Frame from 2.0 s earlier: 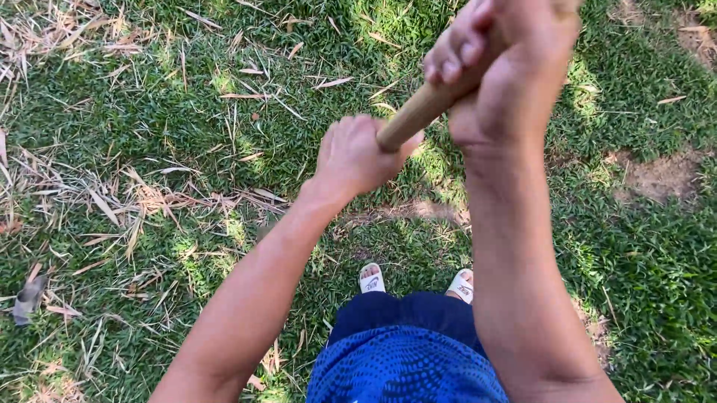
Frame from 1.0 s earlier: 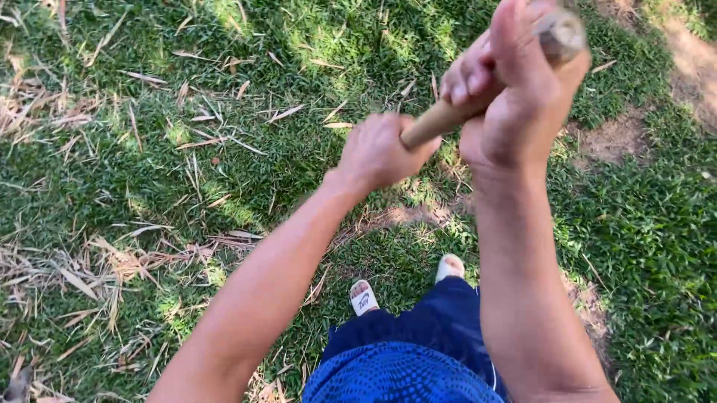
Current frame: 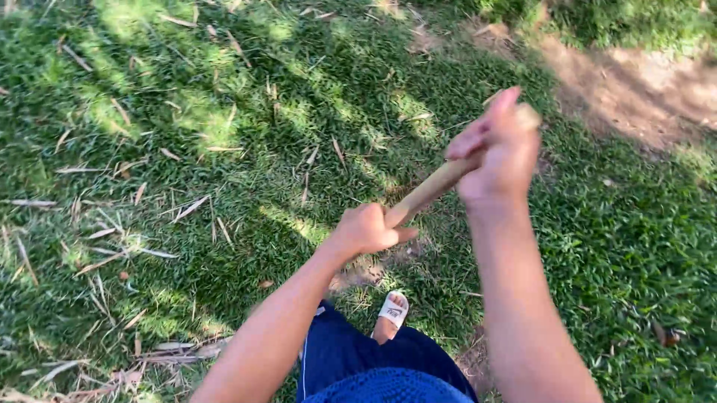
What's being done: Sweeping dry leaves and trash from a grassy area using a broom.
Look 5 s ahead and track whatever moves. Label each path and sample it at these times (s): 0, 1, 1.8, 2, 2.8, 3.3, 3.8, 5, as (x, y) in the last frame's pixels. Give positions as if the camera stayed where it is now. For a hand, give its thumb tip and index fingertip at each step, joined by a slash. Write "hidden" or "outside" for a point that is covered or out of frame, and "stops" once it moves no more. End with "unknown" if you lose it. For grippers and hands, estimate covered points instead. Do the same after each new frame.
wooden-handled straw broom: (394, 216) (388, 127) (406, 48) (488, 0) outside (552, 2) outside outside
left hand: (415, 237)/(402, 209) (407, 141)/(391, 144) (415, 84)/(400, 81) (495, 29)/(481, 33) (604, 23)/(595, 28) (542, 36)/(525, 41) outside outside
right hand: (517, 89)/(496, 119) outside/(525, 7) outside outside outside outside outside outside

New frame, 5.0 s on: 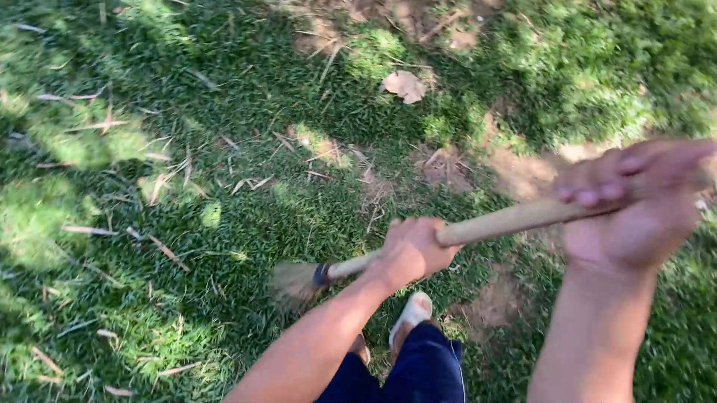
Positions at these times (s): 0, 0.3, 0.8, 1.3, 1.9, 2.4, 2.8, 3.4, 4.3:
wooden-handled straw broom: (443, 236) (547, 129) (506, 99) (653, 25) (636, 19) (567, 32) outside outside outside
large broad tan dry leaf: (403, 86) (403, 86) (403, 86) (403, 86) (403, 86) (466, 14) outside (394, 60) (198, 261)
left hand: (463, 247)/(444, 245) (536, 150)/(534, 142) (507, 125)/(478, 118) (614, 77)/(617, 71) (619, 46)/(607, 46) (569, 62)/(539, 64) outside (630, 9)/(592, 18) outside/(476, 4)
right hand: (689, 165)/(630, 193) outside outside/(672, 6) outside outside outside outside outside outside

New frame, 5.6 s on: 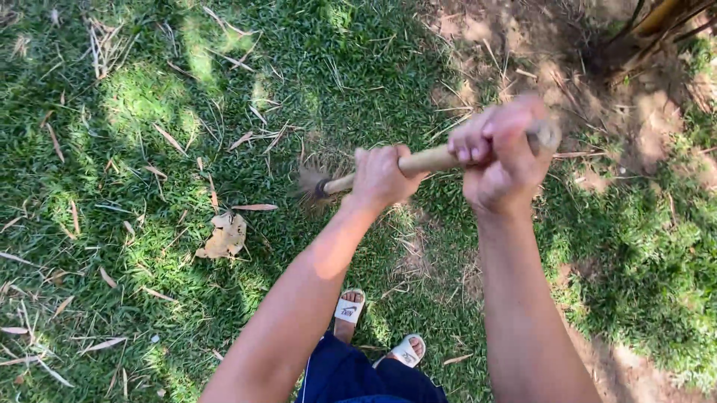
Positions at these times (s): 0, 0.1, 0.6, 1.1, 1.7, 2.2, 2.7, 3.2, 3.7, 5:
wooden-handled straw broom: (406, 166) (399, 136) (373, 135) (289, 222) (332, 192) (63, 304) outside outside (4, 338) outside
large broad tan dry leaf: (224, 236) (224, 236) (224, 236) (205, 287) outside outside outside stops
left hand: (430, 170)/(411, 169) (434, 140)/(410, 139) (397, 130)/(383, 131) (301, 210)/(294, 210) (374, 187)/(364, 188) (131, 260)/(121, 257) (58, 261)/(52, 259) (59, 301)/(63, 304) (93, 302)/(86, 294) outside
right hand: (515, 125)/(500, 140) (500, 63)/(489, 91) (404, 47)/(426, 58) (302, 201)/(316, 191) (352, 35)/(349, 87) (11, 286)/(68, 272) outside outside outside outside

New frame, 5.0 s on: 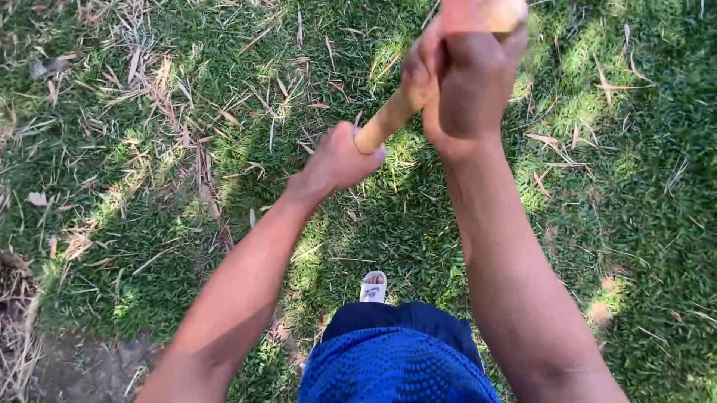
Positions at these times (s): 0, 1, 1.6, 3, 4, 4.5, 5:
wooden-handled straw broom: (367, 140) (360, 193) (402, 159) (610, 70) (690, 49) (612, 47) outside
left hand: (383, 152)/(363, 151) (389, 202)/(369, 199) (423, 168)/(415, 157) (585, 108)/(574, 105) (685, 92)/(652, 89) (595, 97)/(566, 90) (683, 17)/(678, 5)
right hand: outside/(450, 54) (360, 158)/(371, 156) (459, 72)/(469, 90) outside outside outside outside

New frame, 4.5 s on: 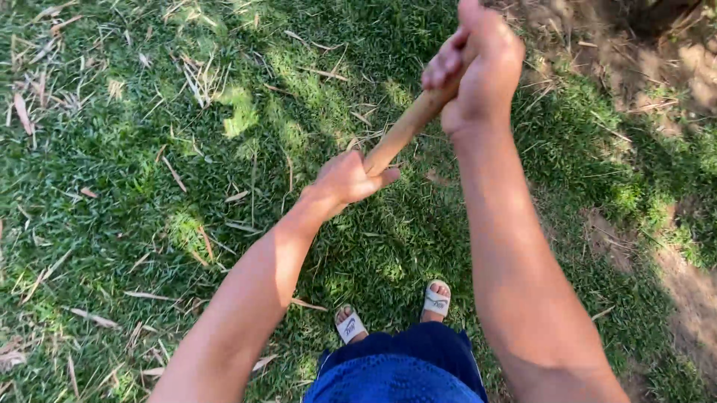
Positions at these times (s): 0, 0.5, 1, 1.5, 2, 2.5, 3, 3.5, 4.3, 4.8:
wooden-handled straw broom: (374, 163) (348, 86) (386, 82) (323, 139) (302, 98) (300, 152) (309, 221) (313, 292) (199, 372) (101, 363)
left hand: (397, 178)/(367, 180) (378, 102)/(359, 91) (416, 100)/(374, 96) (350, 149)/(345, 118) (344, 102)/(322, 104) (334, 154)/(298, 151) (341, 199)/(327, 180) (322, 276)/(297, 272) (236, 366)/(207, 363) (168, 313)/(151, 313)
right hand: outside/(470, 38) (404, 17)/(414, 44) outside (367, 19)/(372, 48) (310, 15)/(326, 53) (312, 2)/(322, 36) (255, 239)/(288, 235) (329, 198)/(347, 205) (186, 273)/(208, 273) outside

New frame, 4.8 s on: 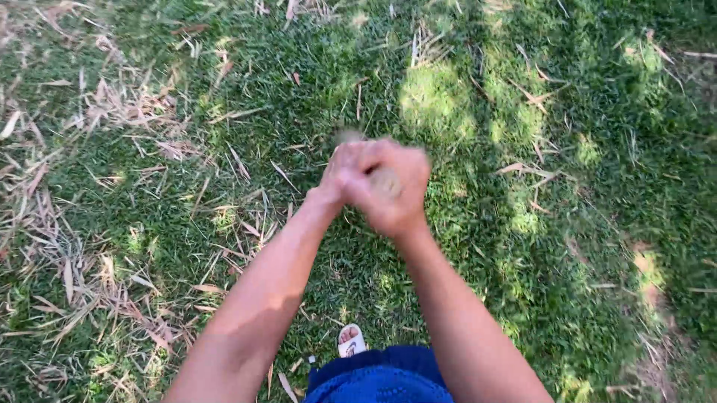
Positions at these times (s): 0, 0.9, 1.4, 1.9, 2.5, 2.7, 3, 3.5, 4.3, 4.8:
wooden-handled straw broom: (370, 168) (581, 100) (657, 127) outside outside outside outside outside outside outside
left hand: (390, 177)/(373, 170) (562, 114)/(550, 107) (614, 150)/(597, 143) outside outside outside outside outside outside outside
right hand: (353, 171)/(367, 174) (614, 79)/(627, 91) outside outside unknown

